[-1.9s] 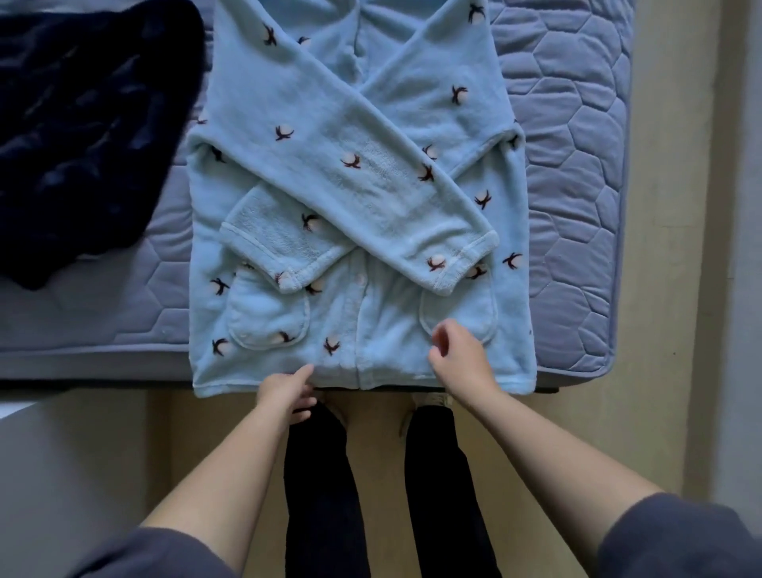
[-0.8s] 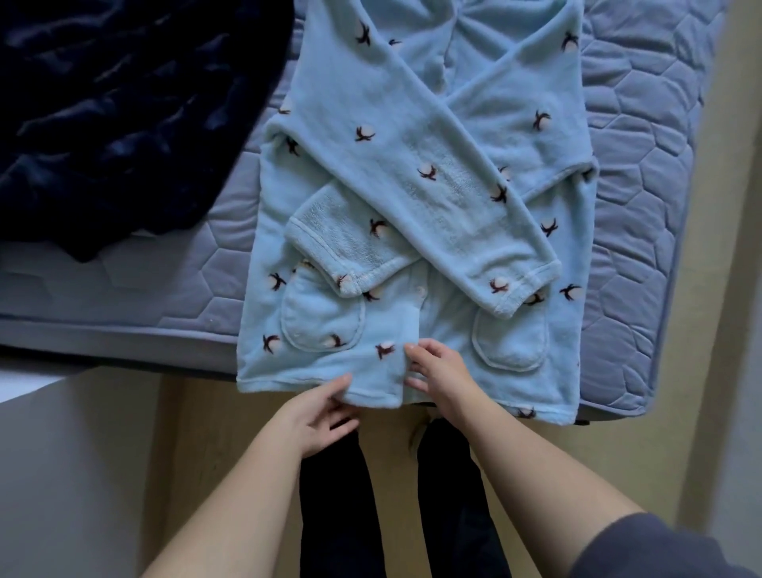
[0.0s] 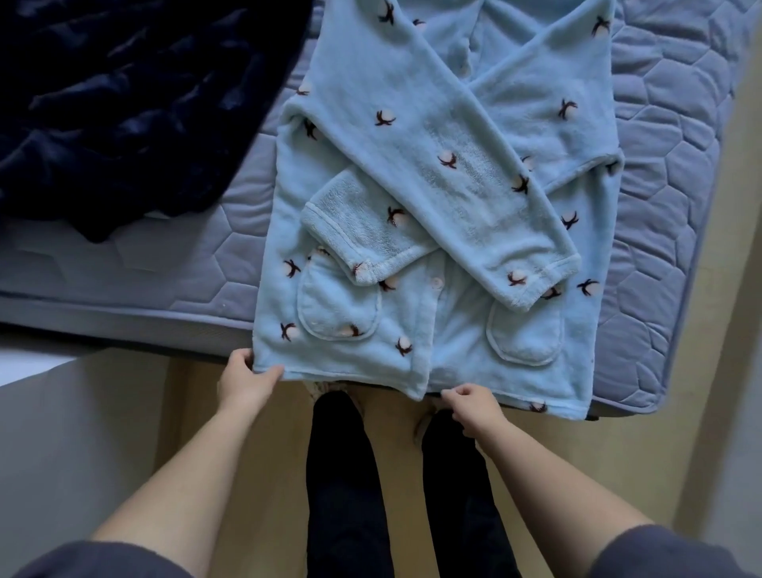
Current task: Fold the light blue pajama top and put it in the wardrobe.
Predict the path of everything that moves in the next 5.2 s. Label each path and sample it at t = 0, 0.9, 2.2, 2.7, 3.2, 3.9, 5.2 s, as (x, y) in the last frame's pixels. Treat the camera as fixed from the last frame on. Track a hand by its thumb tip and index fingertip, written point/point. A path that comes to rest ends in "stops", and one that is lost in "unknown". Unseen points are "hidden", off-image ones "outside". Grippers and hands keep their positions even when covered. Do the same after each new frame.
light blue pajama top: (443, 193) (452, 193) (469, 453) (522, 274) (465, 155) (454, 176) (453, 273)
left hand: (279, 364)/(257, 353) (286, 359)/(273, 351) outside (225, 107)/(243, 112) (419, 155)/(405, 101) (428, 213)/(420, 170) (371, 268)/(369, 274)
right hand: (444, 391)/(448, 402) (574, 401)/(577, 395) outside outside (522, 205)/(541, 167) (497, 247)/(514, 202) (516, 194)/(544, 164)

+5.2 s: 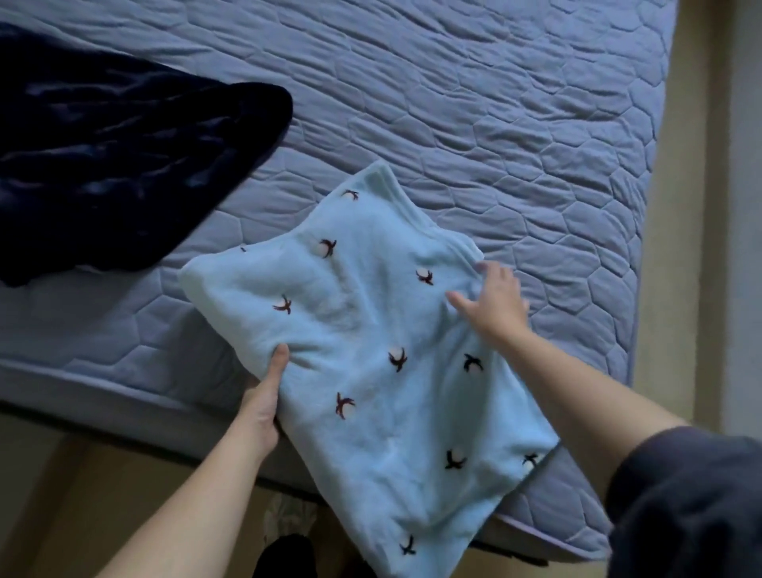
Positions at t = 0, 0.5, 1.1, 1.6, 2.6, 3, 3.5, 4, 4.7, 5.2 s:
light blue pajama top: (381, 364) (384, 362) outside (423, 287) (417, 292) (423, 288) (424, 289) (441, 364) (437, 319) (452, 316)
left hand: (290, 346)/(295, 355) (288, 316)/(294, 326) outside (285, 347)/(308, 321) (287, 391)/(330, 379) (280, 384)/(320, 384) (276, 387)/(325, 369) (312, 369)/(328, 382) (385, 196)/(396, 192) (383, 316)/(392, 276)
right hand: (448, 293)/(475, 270) (430, 279)/(433, 283) outside (503, 416)/(501, 398) (422, 475)/(401, 425) (447, 446)/(407, 383) (432, 426)/(412, 385) (517, 431)/(503, 428) (522, 273)/(551, 244) (425, 289)/(440, 258)

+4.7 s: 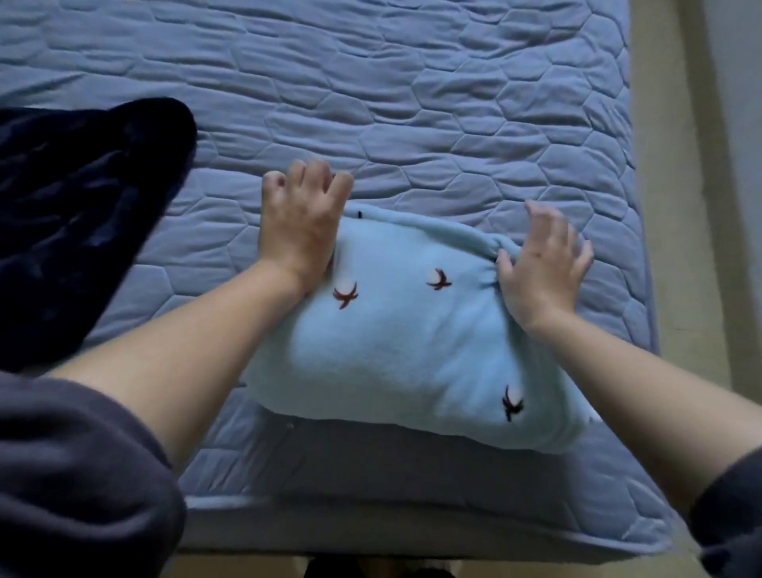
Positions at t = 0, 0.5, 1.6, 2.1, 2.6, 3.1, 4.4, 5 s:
light blue pajama top: (417, 328) (431, 325) (416, 332) (408, 331) (414, 347) hidden hidden hidden
left hand: (318, 202)/(331, 193) (347, 349)/(349, 295) (360, 303)/(350, 253) (356, 273)/(328, 236) (322, 303)/(310, 322) unknown
right hand: (504, 248)/(530, 206) (393, 298)/(404, 256) (569, 272)/(563, 283) (460, 288)/(474, 257) (518, 362)/(503, 367) unknown

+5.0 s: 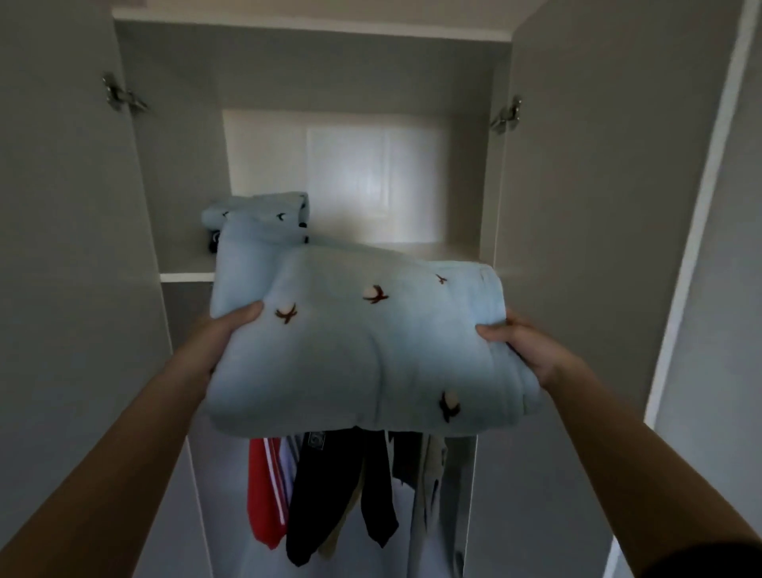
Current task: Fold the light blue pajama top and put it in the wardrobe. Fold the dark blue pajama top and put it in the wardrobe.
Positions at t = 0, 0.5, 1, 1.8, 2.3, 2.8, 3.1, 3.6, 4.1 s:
light blue pajama top: (367, 336) (369, 246) (362, 246) (366, 229) (352, 231) (350, 227) (348, 225) (347, 221) (361, 231)
left hand: (263, 311)/(267, 303) (296, 226)/(297, 232) (303, 233)/(297, 235) (347, 257)/(353, 221) (333, 248)/(336, 221) (330, 246)/(329, 219) (333, 239)/(330, 221) (341, 229)/(340, 216) (455, 292)/(463, 287)
right hand: (475, 334)/(466, 311) (433, 239)/(429, 230) (418, 238)/(426, 225) (386, 261)/(377, 231) (364, 255)/(357, 230) (361, 247)/(356, 225) (362, 242)/(359, 226) (371, 244)/(370, 230) (485, 323)/(487, 301)

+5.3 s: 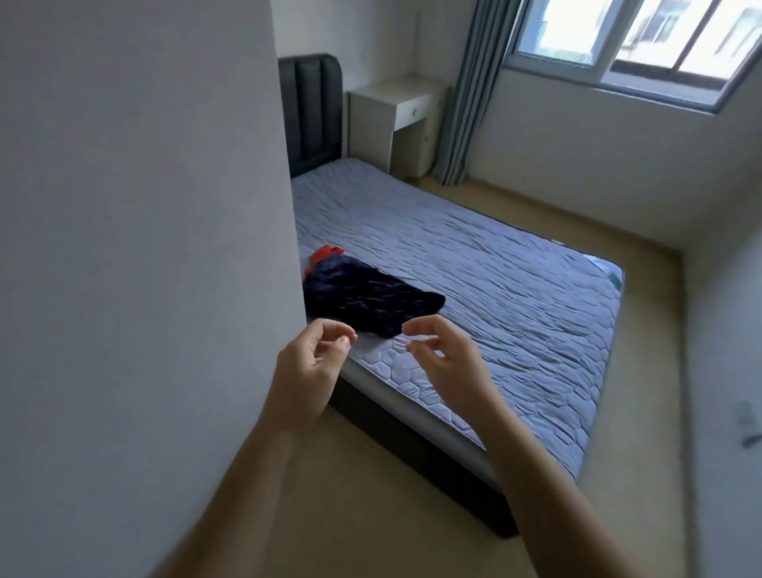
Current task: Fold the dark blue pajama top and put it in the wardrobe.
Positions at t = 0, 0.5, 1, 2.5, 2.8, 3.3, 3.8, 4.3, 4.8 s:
dark blue pajama top: (363, 296) (363, 296) (363, 296) (415, 322) (416, 325) (417, 305) (421, 308) (466, 278) (512, 203)
left hand: (345, 338)/(356, 338) (397, 279)/(406, 276) (362, 283)/(363, 283) (393, 340)/(393, 339) (372, 324)/(363, 304) (389, 311)/(401, 309) (411, 308)/(420, 292) (452, 234)/(458, 234) (482, 109)/(495, 101)
right hand: (413, 344)/(401, 330) (448, 277)/(440, 269) (409, 286)/(403, 285) (477, 377)/(474, 374) (430, 364)/(425, 354) (405, 307)/(399, 310) (432, 313)/(430, 311) (513, 273)/(508, 269) (618, 169)/(596, 166)

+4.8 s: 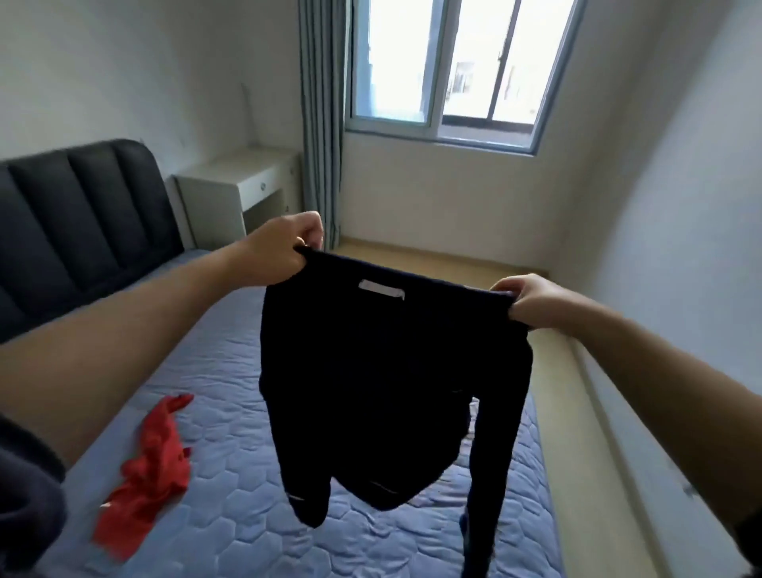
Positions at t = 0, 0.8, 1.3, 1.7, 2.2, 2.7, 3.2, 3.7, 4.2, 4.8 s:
dark blue pajama top: (387, 381) (401, 383) (432, 393) (405, 406) (380, 416) (348, 408) (356, 423) (363, 421) (390, 429) (377, 496)
left hand: (296, 258)/(310, 250) (251, 214)/(262, 230) (269, 227)/(284, 215) (265, 215)/(273, 215) (271, 225)/(282, 233) (246, 219)/(253, 233) (233, 248)/(228, 261) (228, 226)/(237, 232) (342, 331)/(336, 321) (298, 571)/(289, 554)
right hand: (518, 310)/(486, 304) (600, 245)/(553, 271) (600, 256)/(612, 249) (619, 250)/(597, 237) (564, 286)/(559, 286) (519, 307)/(520, 297) (601, 380)/(577, 367) (630, 294)/(621, 316) (461, 350)/(467, 346) outside/(441, 568)

